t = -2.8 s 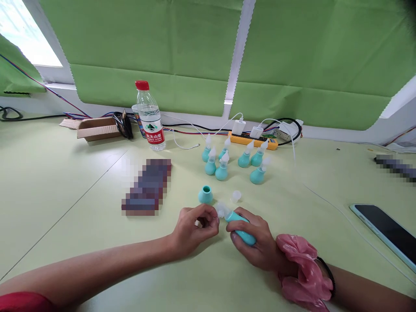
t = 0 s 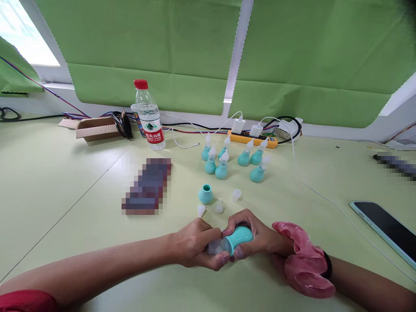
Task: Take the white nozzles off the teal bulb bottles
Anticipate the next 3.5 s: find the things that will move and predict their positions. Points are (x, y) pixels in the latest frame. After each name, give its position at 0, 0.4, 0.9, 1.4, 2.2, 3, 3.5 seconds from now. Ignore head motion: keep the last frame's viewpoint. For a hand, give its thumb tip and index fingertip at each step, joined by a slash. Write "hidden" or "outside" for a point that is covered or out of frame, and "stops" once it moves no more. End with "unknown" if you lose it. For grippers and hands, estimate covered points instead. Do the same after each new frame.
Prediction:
teal bulb bottle: (240, 237) (247, 228) (242, 218) (256, 194) (241, 188) stops
clear plastic nozzle tube: (219, 247) (224, 228) (221, 221) (234, 217) (219, 206) stops
teal bulb bottle: (205, 194) (205, 194) (205, 194) (205, 194) (205, 194) (201, 192) (191, 180)
left hand: (226, 260)/(215, 255) (223, 234)/(223, 227) (212, 217)/(222, 213) (225, 242)/(235, 234) (225, 239)/(227, 232) (203, 193)/(202, 180) (192, 180)/(192, 168)
right hand: (238, 259)/(232, 239) (242, 231)/(230, 225) (230, 220)/(232, 210) (258, 194)/(259, 186) (243, 186)/(244, 180) (223, 255)/(220, 254) (228, 225)/(223, 220)

